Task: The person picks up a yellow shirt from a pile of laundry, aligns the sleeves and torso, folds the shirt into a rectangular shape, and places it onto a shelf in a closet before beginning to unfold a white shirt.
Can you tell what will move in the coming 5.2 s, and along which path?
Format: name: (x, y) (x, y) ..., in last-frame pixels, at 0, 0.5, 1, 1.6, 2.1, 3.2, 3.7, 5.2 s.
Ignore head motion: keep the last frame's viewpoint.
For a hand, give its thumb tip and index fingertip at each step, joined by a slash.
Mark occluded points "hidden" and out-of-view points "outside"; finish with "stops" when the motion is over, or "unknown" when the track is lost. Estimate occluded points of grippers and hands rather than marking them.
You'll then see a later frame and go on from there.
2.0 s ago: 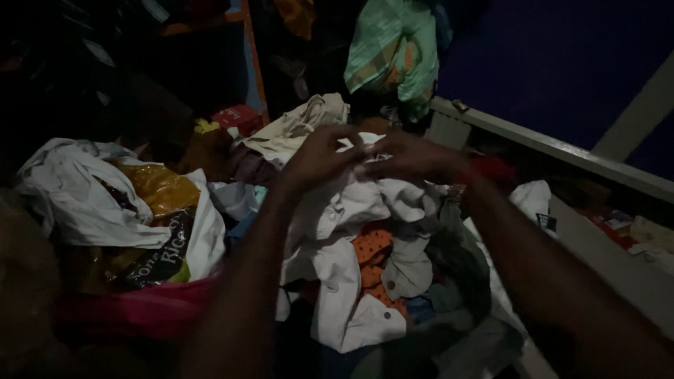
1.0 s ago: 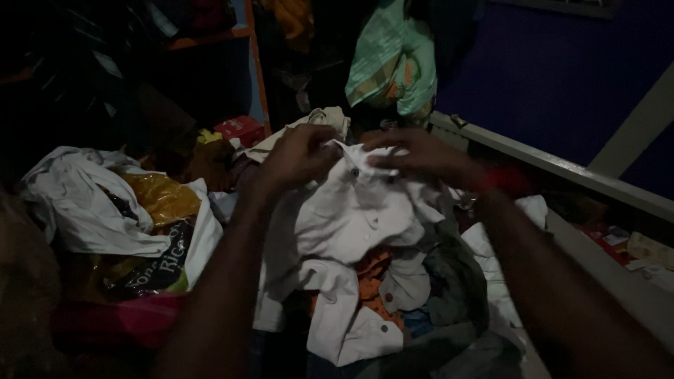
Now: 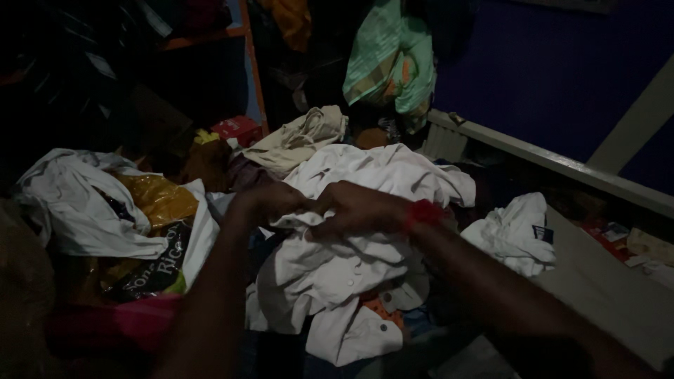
white button-up shirt: (348, 251) (346, 238) (347, 236) (352, 232) (344, 225) (333, 238) (340, 241) (334, 246)
left hand: (306, 216)/(305, 211) (326, 170)/(321, 162) (320, 133)/(314, 123) (346, 137)/(349, 120) (288, 109)/(277, 104) (291, 157)/(294, 141) (380, 184)/(376, 161) (356, 190)/(361, 178)
right hand: (310, 236)/(327, 231) (335, 170)/(341, 137) (365, 180)/(367, 172) (360, 130)/(359, 120) (369, 166)/(376, 162) (384, 175)/(389, 176) (379, 171)/(378, 165) (378, 175)/(377, 170)

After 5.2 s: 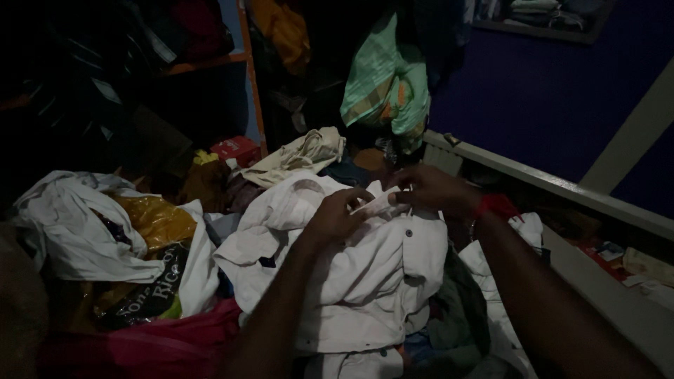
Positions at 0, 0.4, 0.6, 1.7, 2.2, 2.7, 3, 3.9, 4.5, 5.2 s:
white button-up shirt: (342, 268) (338, 267) (337, 267) (341, 267) (347, 270) (350, 273) (351, 273) (355, 269) (349, 272) (355, 272)
left hand: (364, 212)/(368, 202) (362, 209)/(360, 201) (354, 211)/(354, 208) (372, 200)/(363, 189) (381, 197)/(384, 198) (385, 194)/(382, 189) (379, 196)/(379, 188) (376, 200)/(372, 195) (380, 200)/(376, 186) (385, 190)/(366, 187)
right hand: (387, 198)/(385, 194) (391, 187)/(389, 177) (394, 187)/(397, 181) (395, 181)/(399, 182) (407, 169)/(396, 174) (388, 199)/(380, 174) (387, 205)/(383, 180) (386, 202)/(382, 185) (384, 204)/(384, 190) (384, 191)/(380, 179)

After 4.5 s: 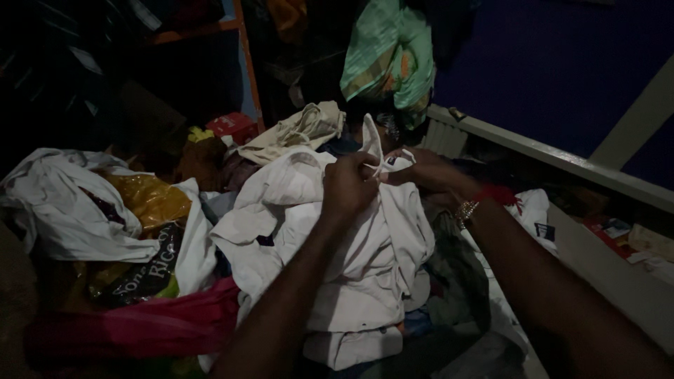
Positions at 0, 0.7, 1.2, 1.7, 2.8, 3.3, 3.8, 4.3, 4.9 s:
white button-up shirt: (345, 251) (352, 250) (349, 249) (346, 247) (357, 252) (348, 246) (353, 247) (361, 239) (351, 242)
left hand: (377, 175)/(374, 160) (384, 165)/(363, 161) (377, 175)/(363, 172) (369, 178)/(367, 176) (372, 179)/(367, 163) (369, 172)/(358, 165) (372, 160)/(367, 149) (354, 177)/(357, 171) (369, 197)/(373, 191)
right hand: (382, 179)/(382, 164) (382, 166)/(377, 153) (376, 185)/(364, 146) (378, 186)/(373, 166) (377, 173)/(367, 155) (377, 175)/(369, 158) (384, 156)/(379, 145) (441, 139)/(444, 126) (426, 145)/(427, 149)

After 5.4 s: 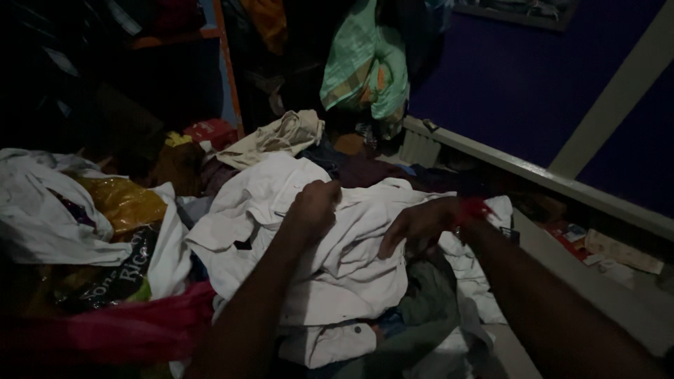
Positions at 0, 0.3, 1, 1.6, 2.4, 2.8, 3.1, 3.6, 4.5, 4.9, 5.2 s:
white button-up shirt: (332, 253) (326, 256) (326, 261) (328, 264) (334, 266) (332, 263) (333, 263) (336, 263) (351, 264) stops
left hand: (326, 207)/(334, 201) (328, 198)/(335, 195) (353, 207)/(354, 202) (365, 212)/(358, 219) (368, 207)/(365, 210) (368, 203)/(363, 202) (369, 203)/(361, 195) (359, 201)/(359, 203) (373, 207)/(360, 202) (367, 207)/(356, 205) (366, 205)/(354, 203)
right hand: (444, 246)/(386, 252) (391, 251)/(383, 247) (368, 220)/(371, 225) (379, 216)/(375, 218) (378, 206)/(382, 203) (379, 205)/(379, 196) (382, 190)/(376, 193) (374, 186)/(370, 191) (375, 207)/(371, 200) (373, 210)/(372, 201) (365, 210)/(365, 196)

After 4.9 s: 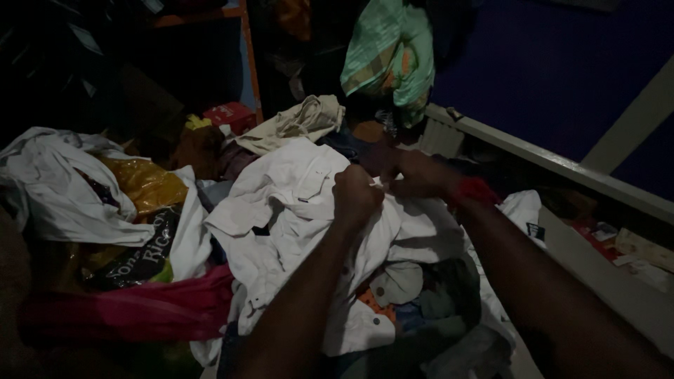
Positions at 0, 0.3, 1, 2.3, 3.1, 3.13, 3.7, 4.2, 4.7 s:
white button-up shirt: (364, 242) (362, 240) (317, 228) (347, 236) (334, 236) (333, 236) (326, 236) (329, 233) (324, 229)
left hand: (380, 187)/(368, 184) (379, 185)/(367, 182) (383, 181)/(377, 170) (375, 175)/(358, 166) (335, 186)/(331, 180) (336, 186)/(331, 179) (337, 183)/(328, 177) (336, 183)/(326, 182) (336, 184)/(328, 176)
right hand: (386, 191)/(385, 181) (378, 190)/(378, 175) (383, 186)/(384, 180) (377, 177)/(372, 168) (380, 184)/(376, 182) (375, 195)/(368, 195) (366, 250)/(360, 248) (352, 196)/(355, 206) (338, 180)/(345, 190)

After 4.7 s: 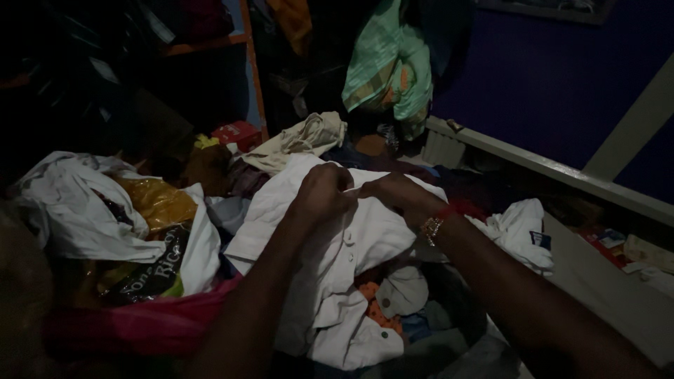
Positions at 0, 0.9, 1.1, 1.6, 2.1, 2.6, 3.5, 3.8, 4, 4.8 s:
white button-up shirt: (342, 240) (346, 239) (348, 241) (347, 245) (352, 245) (355, 245) (371, 231) (366, 241) stops
left hand: (354, 196)/(346, 189) (341, 183)/(344, 185) (350, 180)/(347, 180) (356, 197)/(353, 198) (357, 196)/(348, 195) (362, 186)/(356, 183) (337, 206)/(337, 201) (349, 222)/(330, 223) (344, 239)/(331, 218) (331, 249)/(319, 237)
right hand: (356, 193)/(363, 203) (354, 183)/(354, 192) (355, 183)/(356, 188) (366, 191)/(364, 193) (364, 205)/(359, 189) (362, 197)/(358, 181) (429, 170)/(426, 162) (406, 187)/(391, 171) (361, 205)/(350, 191) (373, 197)/(370, 192)

